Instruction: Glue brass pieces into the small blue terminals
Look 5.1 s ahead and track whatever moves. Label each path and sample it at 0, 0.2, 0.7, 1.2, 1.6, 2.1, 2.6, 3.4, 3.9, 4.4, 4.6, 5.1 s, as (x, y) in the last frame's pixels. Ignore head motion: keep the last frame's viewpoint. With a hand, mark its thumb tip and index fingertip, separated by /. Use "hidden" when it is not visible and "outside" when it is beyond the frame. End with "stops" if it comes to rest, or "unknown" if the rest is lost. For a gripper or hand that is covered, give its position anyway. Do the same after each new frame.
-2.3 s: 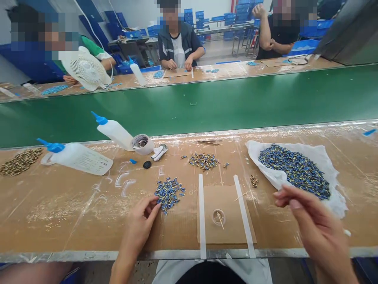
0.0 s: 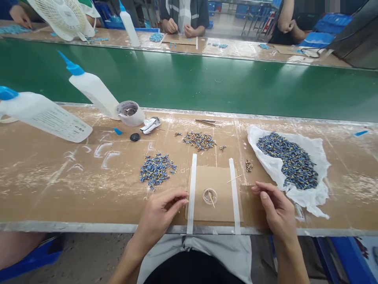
wooden glue toothpick: (211, 200) (211, 200) (210, 195) (215, 194) (217, 190) (219, 196) (215, 210) (213, 210) (213, 211) (212, 211) (212, 212) (220, 194)
small blue terminal: (188, 200) (198, 207) (200, 208) (201, 209) (202, 209) (205, 210) (208, 214) (207, 212) stops
left hand: (185, 201)/(188, 199) (194, 208)/(200, 206) (197, 210)/(198, 210) (198, 212)/(199, 212) (200, 211)/(201, 211) (203, 212)/(204, 212) (206, 216)/(207, 214) (206, 215)/(207, 215) (205, 215)/(206, 215) (205, 215)/(206, 214) (205, 215)/(205, 215) (200, 214)/(202, 213)
right hand: (260, 196)/(256, 185) (231, 211)/(228, 198) (213, 198)/(210, 193) (219, 193)/(217, 191) (223, 185)/(220, 186) (226, 193)/(224, 189) (223, 208)/(223, 205) (220, 213)/(218, 208) (218, 214)/(217, 210) (217, 213)/(217, 209) (216, 215)/(216, 210) (227, 198)/(223, 193)

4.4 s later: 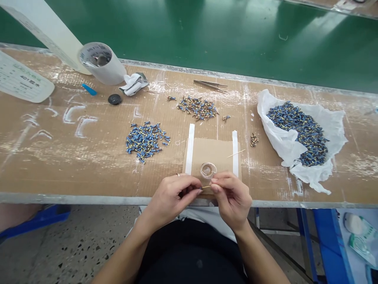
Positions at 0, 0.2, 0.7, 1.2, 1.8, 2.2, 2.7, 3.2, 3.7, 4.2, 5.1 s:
wooden glue toothpick: (207, 187) (208, 189) (218, 171) (206, 174) stops
small blue terminal: (201, 189) (202, 189) (199, 188) (192, 185) (186, 181) (183, 181) (182, 126) (207, 115) (201, 114) (205, 119) (207, 122)
small brass piece: hidden hidden hidden hidden hidden hidden hidden (253, 129) (214, 113) (209, 117) (211, 116)
left hand: (199, 191)/(200, 190) (199, 190)/(200, 191) (194, 189)/(197, 189) (187, 188)/(188, 187) (180, 184)/(182, 184) (183, 183)/(181, 184) (176, 127)/(183, 126) (205, 118)/(208, 119) (195, 120)/(201, 114) (198, 125)/(205, 120) (200, 130)/(205, 124)
right hand: (213, 189)/(214, 186) (212, 191)/(213, 187) (225, 174)/(223, 169) (235, 135)/(231, 128) (258, 138)/(250, 136) (247, 144)/(249, 144) (255, 140)/(245, 142) (257, 130)/(252, 129) (219, 113)/(215, 118) (215, 116)/(207, 116) (214, 117)/(209, 121)

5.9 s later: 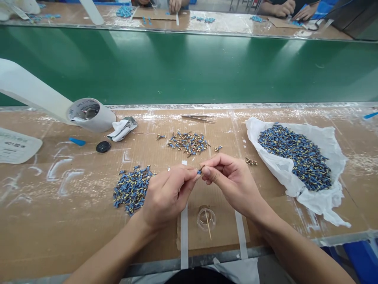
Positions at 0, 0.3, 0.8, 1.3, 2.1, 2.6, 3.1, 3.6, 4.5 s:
left hand: (194, 178)/(196, 178) (195, 177)/(195, 178) (193, 178)/(194, 176) (193, 178)/(192, 179) (190, 180)/(188, 185) (191, 183)/(194, 180) (187, 182)/(193, 179) (189, 183)/(193, 180) (192, 179)/(194, 177)
right hand: (204, 173)/(202, 172) (202, 172)/(201, 173) (205, 175)/(201, 170) (202, 174)/(200, 174) (199, 177)/(200, 180) (204, 175)/(199, 172) (201, 184)/(202, 178) (202, 186)/(204, 182) (207, 178)/(202, 173)

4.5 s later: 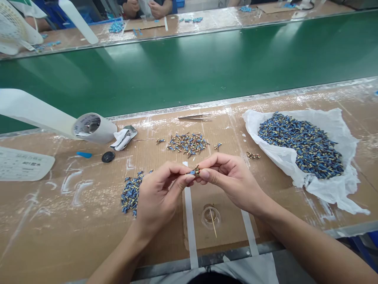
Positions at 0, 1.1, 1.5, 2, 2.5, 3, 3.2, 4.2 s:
small blue terminal: (193, 172) (199, 186) (201, 188) (195, 175) (195, 173) (197, 180) (198, 181) (196, 174)
small brass piece: (197, 170) (202, 189) (203, 190) (198, 172) (197, 170) (198, 176) (199, 178) (198, 170)
left hand: (190, 180)/(191, 177) (200, 192)/(190, 204) (201, 193)/(192, 205) (190, 180)/(192, 180) (192, 179)/(189, 184) (190, 183)/(189, 191) (190, 185)/(190, 192) (197, 180)/(195, 187)
right hand: (202, 177)/(198, 172) (206, 191)/(208, 189) (206, 193)/(211, 190) (200, 180)/(198, 173) (199, 175)/(200, 176) (200, 182)/(204, 183) (201, 184)/(205, 183) (200, 173)/(204, 178)

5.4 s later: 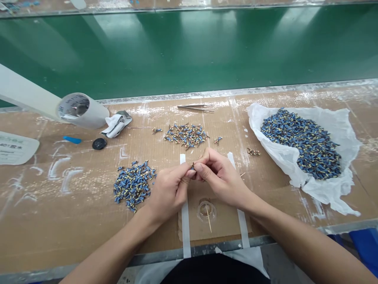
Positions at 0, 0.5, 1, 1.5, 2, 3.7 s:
small blue terminal: (193, 167) (173, 153) (161, 142) hidden hidden hidden
small brass piece: (194, 165) (176, 149) (163, 140) hidden hidden hidden
left hand: (193, 173)/(192, 183) (170, 153)/(168, 173) (168, 145)/(165, 156) (164, 137)/(159, 149) (124, 171)/(126, 168) unknown
right hand: (196, 169)/(201, 171) (205, 148)/(199, 156) (201, 152)/(197, 160) (199, 155)/(196, 160) (217, 139)/(212, 144) unknown

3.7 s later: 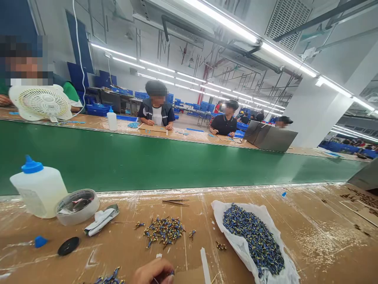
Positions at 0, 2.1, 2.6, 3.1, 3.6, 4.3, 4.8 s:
small blue terminal: hidden (175, 272) (184, 283) outside outside outside outside

